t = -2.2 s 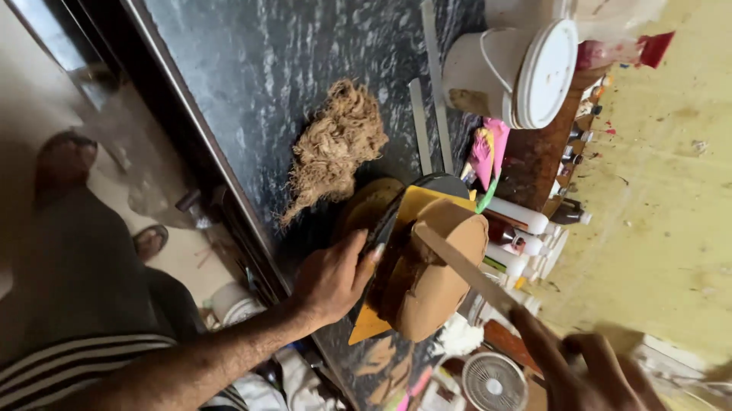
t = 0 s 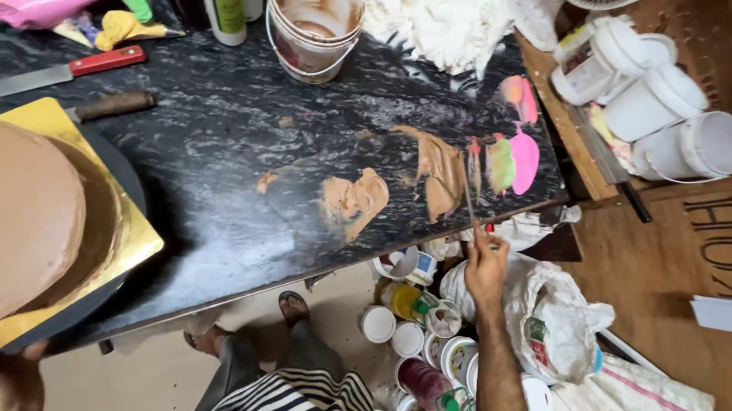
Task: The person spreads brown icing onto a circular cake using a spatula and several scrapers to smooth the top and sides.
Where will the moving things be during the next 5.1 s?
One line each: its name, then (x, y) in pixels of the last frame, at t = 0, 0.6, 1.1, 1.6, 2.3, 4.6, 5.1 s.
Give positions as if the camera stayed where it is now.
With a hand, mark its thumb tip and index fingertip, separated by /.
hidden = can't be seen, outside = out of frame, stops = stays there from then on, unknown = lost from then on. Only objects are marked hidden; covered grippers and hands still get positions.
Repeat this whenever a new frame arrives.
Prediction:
round brown iced cake on gold board: (34, 223) (15, 211) (15, 211) (15, 211) (15, 211) (15, 211) (68, 181)
dark round cake turntable: (51, 240) (37, 224) (37, 224) (37, 224) (37, 224) (37, 224) (71, 212)
blue-handled icing spatula: (472, 217) (436, 233) (477, 252) (466, 217) (412, 208) (425, 214) (395, 229)
left hand: outside/(13, 320) (328, 255)/(347, 217) (335, 216)/(346, 195) (195, 302)/(202, 267) (88, 347)/(71, 331) unknown
right hand: (469, 246)/(472, 223) (446, 279)/(450, 258) (474, 296)/(479, 276) (465, 256)/(472, 232) (409, 248)/(402, 231) (446, 241)/(436, 221) (416, 267)/(401, 247)

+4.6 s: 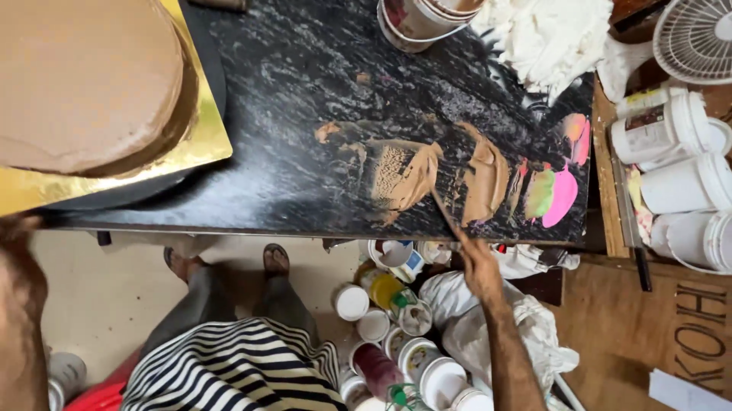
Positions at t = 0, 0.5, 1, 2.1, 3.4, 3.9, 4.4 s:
round brown iced cake on gold board: (86, 86) (145, 80) (181, 97) (196, 123) (221, 78) (161, 82) (168, 103)
dark round cake turntable: (103, 103) (141, 111) (148, 133) (165, 141) (197, 118) (159, 104) (159, 123)
blue-handled icing spatula: (451, 223) (426, 227) hidden (110, 169) hidden (387, 209) (281, 120)
right hand: (462, 253)/(458, 232) (437, 267)/(426, 245) unknown

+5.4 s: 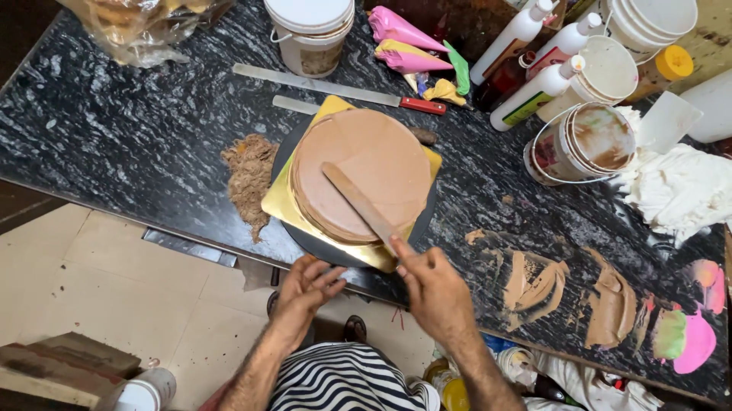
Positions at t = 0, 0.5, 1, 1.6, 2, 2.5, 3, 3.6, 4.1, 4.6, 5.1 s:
round brown iced cake on gold board: (359, 176) (364, 174) (362, 174) (364, 182) (372, 179) (373, 179) (369, 177) (370, 173) (381, 179) (360, 171) (363, 167)
dark round cake turntable: (355, 192) (356, 187) (353, 187) (353, 192) (360, 190) (361, 194) (358, 190) (360, 189) (372, 192) (356, 186) (361, 183)
blue-handled icing spatula: (375, 223) (375, 225) (383, 219) (431, 219) (444, 222) (418, 236) (411, 234) (403, 234) (318, 246) (543, 299) (595, 342)
left hand: (323, 297)/(322, 250) (332, 308)/(339, 259) (325, 307)/(330, 259) (327, 305)/(333, 271) (246, 177)/(263, 175) (284, 176)/(296, 179) (303, 253)/(274, 211) (355, 289)/(331, 255) (355, 310)/(352, 267) (300, 250)/(293, 234) (277, 228)/(282, 221)
right hand: (401, 272)/(393, 241) (401, 277)/(393, 245) (407, 273)/(401, 242) (441, 257)/(430, 222) (456, 265)/(445, 229) (434, 289)/(430, 254) (424, 292)/(422, 256) (416, 289)/(414, 253) (349, 312)/(339, 272) (527, 348)/(547, 331) (574, 376)/(581, 365)

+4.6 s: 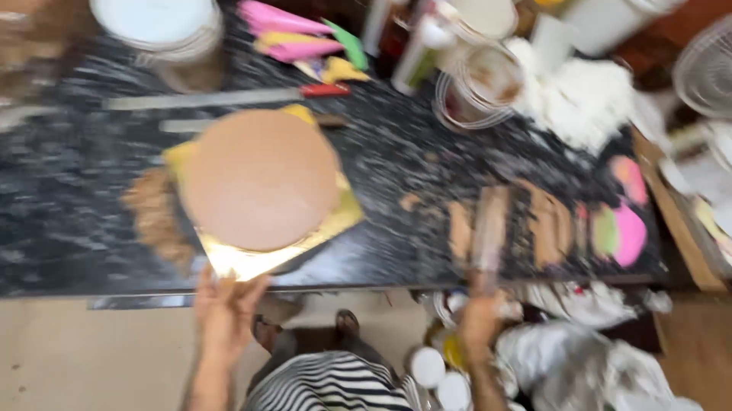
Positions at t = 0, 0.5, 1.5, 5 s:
dark round cake turntable: (261, 196) (274, 190) (263, 209) (275, 215)
blue-handled icing spatula: (487, 251) (550, 277) (434, 231) hidden
brown fibrous rag: (156, 215) (156, 215) (156, 215) outside
left hand: (231, 274)/(222, 259) (203, 258)/(211, 248) (224, 281)/(224, 264) outside
right hand: (483, 301)/(497, 280) (531, 313)/(534, 301) (440, 269)/(449, 249) (306, 281)/(305, 273)

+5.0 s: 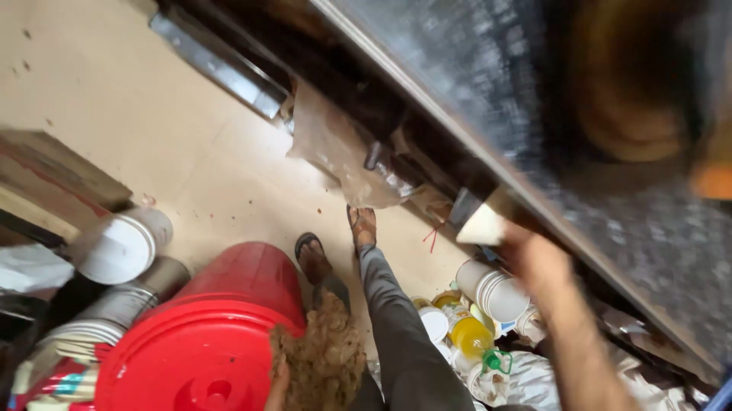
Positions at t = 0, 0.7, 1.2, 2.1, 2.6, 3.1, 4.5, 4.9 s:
dark round cake turntable: (635, 80) (635, 80) (635, 80) (635, 80) (635, 80) (635, 80) (576, 146) (566, 150)
brown fibrous rag: (320, 360) (421, 364) (465, 328) (413, 225) (397, 182) (499, 154) stops
black card scraper: (463, 208) (599, 297) hidden hidden (510, 317) (707, 405) outside outside
white serrated triangular scraper: (480, 227) outside stops
left hand: (285, 393)/(309, 354) (404, 350)/(413, 320) (489, 311)/(463, 279) (447, 185)/(419, 168) (439, 132)/(416, 130) (575, 241)/(580, 253) (511, 375)/(562, 283) (521, 339)/(533, 222)
right hand: (492, 238)/(490, 225) (589, 307)/(625, 279) (504, 365)/(503, 346) (507, 303)/(492, 306) (530, 331)/(509, 317) outside/(702, 396) outside outside

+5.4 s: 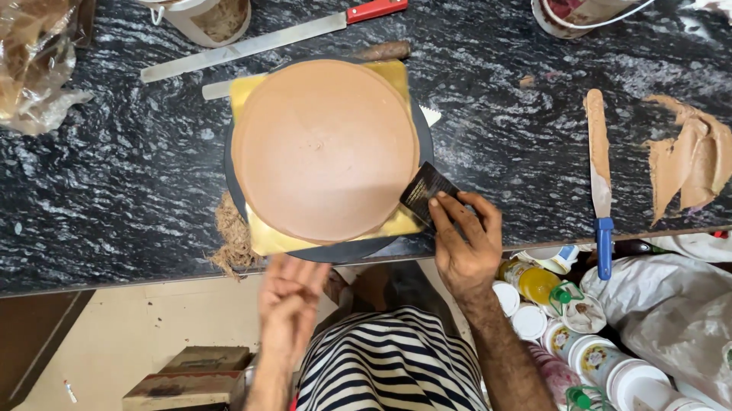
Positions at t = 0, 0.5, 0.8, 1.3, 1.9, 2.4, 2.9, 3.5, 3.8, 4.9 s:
round brown iced cake on gold board: (325, 152) (325, 153) (327, 153) (329, 150) (332, 147) (327, 149) (326, 148) (341, 154) (341, 155) (313, 150)
dark round cake turntable: (328, 162) (329, 161) (330, 161) (333, 157) (337, 155) (332, 156) (333, 157) (346, 163) (343, 164) (323, 153)
black card scraper: (430, 194) (430, 194) (429, 195) (424, 189) (422, 196) (417, 202) (416, 205) (512, 209) (543, 195) (521, 199)
left hand: (313, 304)/(294, 244) (320, 302)/(300, 242) (318, 305)/(302, 243) (313, 299)/(296, 239) (311, 299)/(294, 252) (326, 307)/(313, 250) (333, 316)/(328, 256) (287, 263)/(282, 225) (259, 221)/(276, 209) (246, 227)/(263, 216)
right hand: (440, 218)/(432, 200) (439, 221)/(433, 200) (439, 222)/(434, 200) (437, 225)/(431, 201) (436, 225)/(432, 204) (433, 229)/(429, 206) (431, 232)/(428, 209) (534, 224)/(537, 208) (527, 231)/(526, 207) (428, 104)/(450, 86)

